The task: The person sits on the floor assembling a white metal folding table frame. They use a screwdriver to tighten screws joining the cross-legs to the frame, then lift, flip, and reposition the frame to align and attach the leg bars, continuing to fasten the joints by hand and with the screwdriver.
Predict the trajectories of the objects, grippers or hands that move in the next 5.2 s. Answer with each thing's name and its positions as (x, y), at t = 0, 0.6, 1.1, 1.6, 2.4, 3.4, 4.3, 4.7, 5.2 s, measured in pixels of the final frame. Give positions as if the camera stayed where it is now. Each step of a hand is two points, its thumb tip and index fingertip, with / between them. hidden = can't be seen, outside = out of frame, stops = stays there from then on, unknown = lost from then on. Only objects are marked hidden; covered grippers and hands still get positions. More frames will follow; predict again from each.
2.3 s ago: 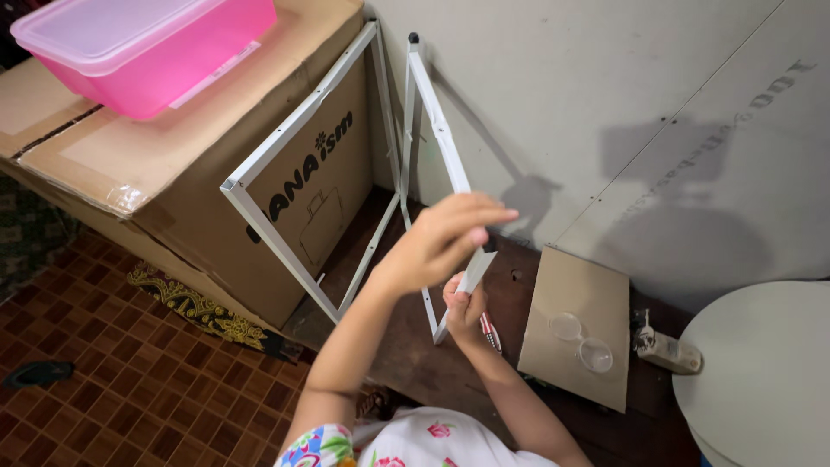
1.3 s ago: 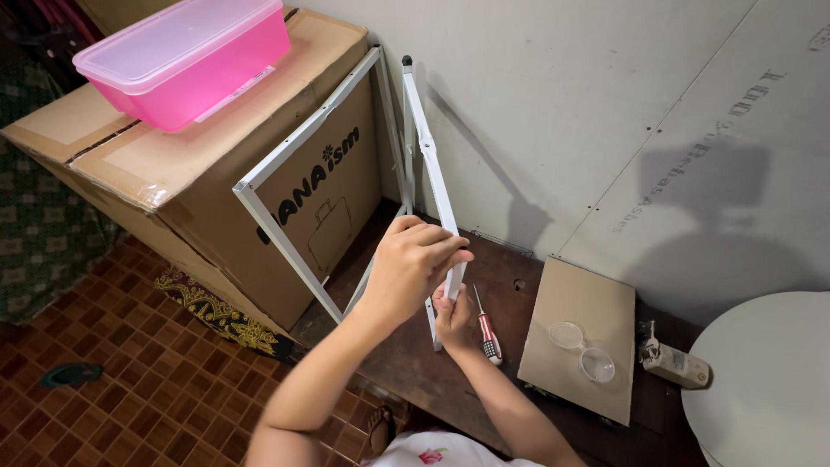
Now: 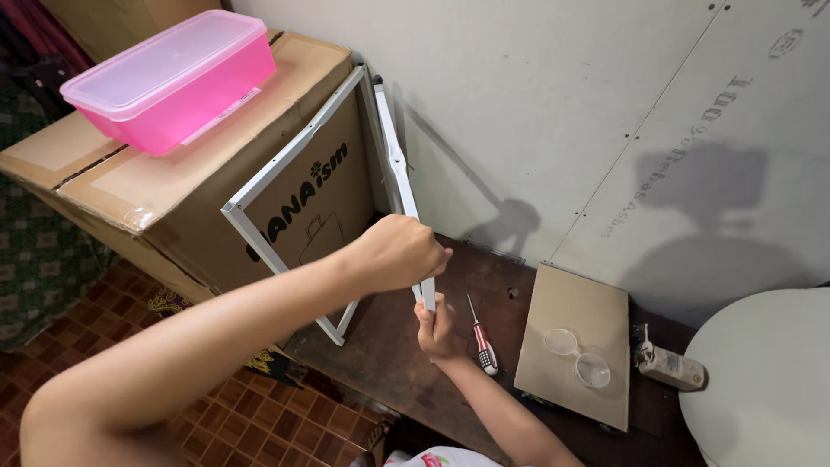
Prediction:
white metal leg frame: (407, 201) (415, 198) (413, 180) (421, 192) (412, 192) stops
black screw-in foot cap: hidden hidden hidden (450, 245) hidden hidden (433, 254) stops
left hand: (441, 259)/(413, 263) (410, 266)/(429, 265) (439, 264)/(440, 226) (458, 285)/(449, 232) (454, 292)/(441, 238) stops
right hand: (420, 307)/(421, 305) (420, 308)/(421, 306) (423, 307)/(422, 304) (454, 297)/(441, 273) (441, 257)/(441, 247) (438, 261)/(444, 245) (439, 268)/(430, 261) (433, 271)/(427, 257) (432, 271)/(429, 253)

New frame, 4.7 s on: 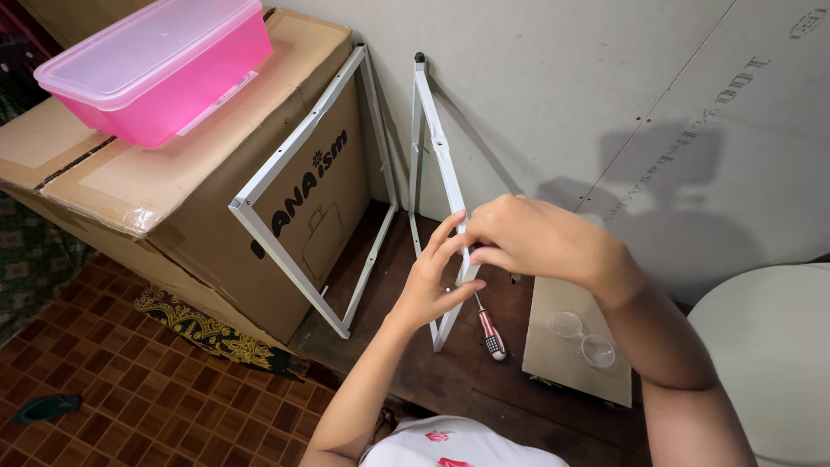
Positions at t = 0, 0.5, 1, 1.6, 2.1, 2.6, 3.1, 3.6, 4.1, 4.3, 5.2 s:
white metal leg frame: (446, 182) (445, 181) (446, 183) (442, 184) (440, 188) (445, 194) (435, 190) (444, 196) (447, 198) (439, 201) (420, 253)
black screw-in foot cap: (476, 246) (476, 249) (473, 243) (473, 249) (476, 240) (534, 300) (567, 334) (589, 357) stops
black screw-in foot cap: (419, 58) (419, 58) (419, 58) (419, 58) (419, 58) (419, 58) (419, 58) (419, 58) (419, 58) (419, 58) (383, 126)
left hand: (482, 286)/(474, 233) (482, 285)/(472, 233) (480, 285)/(469, 233) (475, 284)/(464, 234) (476, 285)/(463, 237) (473, 284)/(463, 239) (457, 283)/(442, 248) (465, 285)/(452, 252) (482, 315)/(468, 283) (496, 359)/(478, 312) (482, 435)/(493, 400)
right hand: (477, 265)/(468, 251) (477, 266)/(472, 246) (472, 264)/(475, 250) (465, 275)/(435, 259) (476, 259)/(457, 250) (544, 270)/(540, 261) (613, 366)/(617, 366) (591, 354)/(596, 355) (565, 347)/(562, 341) (506, 351)/(503, 344) (378, 133)/(381, 118)

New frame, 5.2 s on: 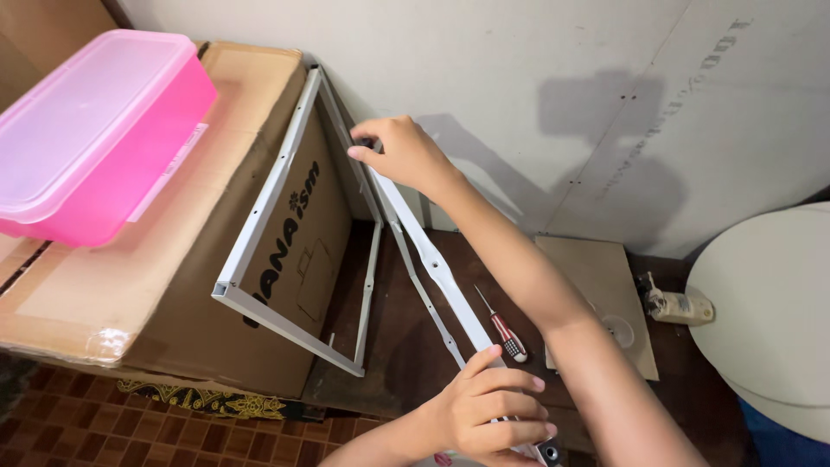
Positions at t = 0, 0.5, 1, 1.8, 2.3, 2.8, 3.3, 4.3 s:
white metal leg frame: (434, 279) (449, 279) (451, 273) (477, 264) (490, 253) (491, 256) (488, 256) (508, 302)
black screw-in foot cap: (363, 143) (381, 134) hidden hidden hidden (421, 120) (417, 125) (418, 165)
left hand: (543, 465)/(547, 426) (400, 159)/(379, 137) (399, 159)/(403, 151) (425, 151)/(429, 144) (438, 147)/(438, 140) (438, 148)/(436, 149) (434, 150)/(435, 147) (439, 190)/(434, 174)
right hand: (358, 150)/(358, 133) (370, 127)/(386, 131) (376, 129)/(400, 135) (406, 114)/(419, 119) (413, 126)/(434, 118) (426, 118)/(416, 115) (416, 124)/(415, 115) (414, 167)/(414, 159)

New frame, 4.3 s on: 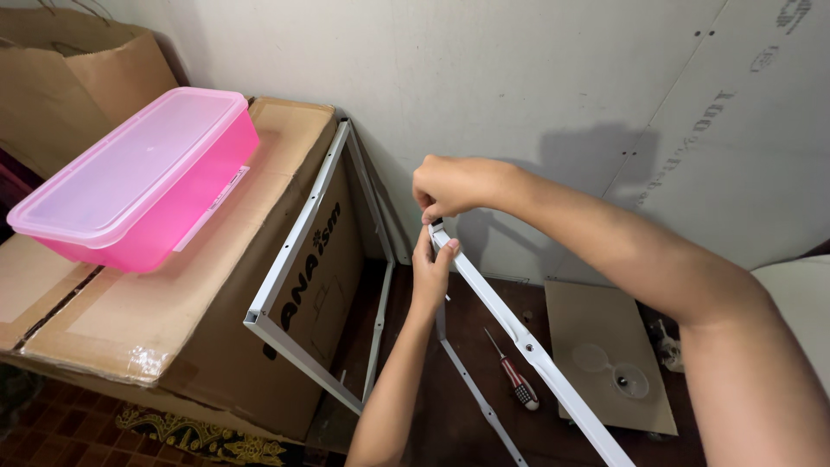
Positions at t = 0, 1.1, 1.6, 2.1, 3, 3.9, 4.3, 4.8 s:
white metal leg frame: (521, 353) (549, 357) (557, 359) (557, 366) (555, 369) (557, 372) stops
black screw-in foot cap: (436, 219) (416, 254) (424, 258) (423, 261) hidden (424, 259) (426, 255) (429, 251)
left hand: (454, 242)/(449, 227) (454, 265)/(432, 268) (458, 272)/(431, 266) (458, 278)/(431, 270) stops
right hand: (432, 221)/(432, 213) (414, 245)/(423, 232) (418, 256)/(419, 247) (422, 262)/(406, 256) (419, 263)/(422, 249) (427, 266)/(405, 257) (426, 265)/(414, 259) (425, 263)/(416, 245)

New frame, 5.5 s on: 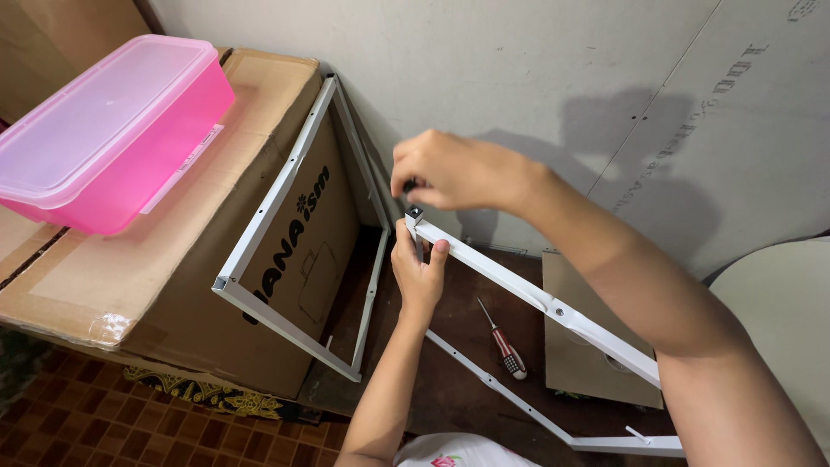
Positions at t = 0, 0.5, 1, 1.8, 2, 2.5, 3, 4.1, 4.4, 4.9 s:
white metal leg frame: (545, 335) (554, 331) (547, 336) (494, 334) (486, 337) (598, 325) (538, 311) (500, 173) (489, 159) (489, 161)
black screw-in foot cap: (410, 188) (573, 250) (705, 300) (627, 355) (618, 352) stops
left hand: (448, 240)/(425, 224) (443, 238)/(423, 224) (420, 257)/(402, 229) (390, 266)/(385, 243) (382, 265)/(379, 245) (425, 252)/(410, 230) (431, 286)/(419, 270) (404, 205)/(390, 189) (400, 203)/(385, 189) (399, 203)/(384, 192)
right hand: (414, 196)/(403, 196) (467, 146)/(451, 146) (695, 304)/(687, 293) (622, 358)/(625, 354) (624, 356)/(629, 348) outside/(672, 422) (711, 464)/(661, 434) (651, 210)/(633, 208) (635, 175)/(616, 176) (627, 180)/(609, 179)

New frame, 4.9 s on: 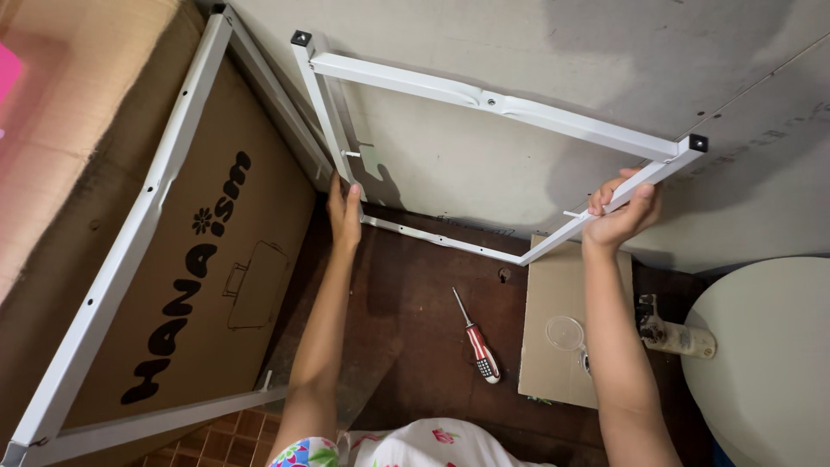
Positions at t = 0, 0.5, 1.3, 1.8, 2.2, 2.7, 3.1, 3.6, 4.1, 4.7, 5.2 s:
white metal leg frame: (195, 240) (195, 240) (195, 240) (241, 233) (261, 249) (372, 322) (428, 354) (506, 304) (527, 307) (448, 383) (448, 389)
left hand: (356, 186)/(339, 165) (367, 191)/(339, 166) (280, 408)/(230, 425) (156, 405)/(208, 358) (228, 459)/(267, 429) outside outside (370, 329)/(382, 328) (330, 331)/(328, 333) (431, 386)/(455, 369) (469, 394)/(501, 391)
right hand: (656, 187)/(629, 177) (638, 180)/(647, 165) (540, 344)/(542, 329) (465, 362)/(461, 351) (428, 378)/(424, 371) outside outside outside (555, 443)/(548, 426) (511, 447)/(499, 428) (612, 427)/(589, 407)

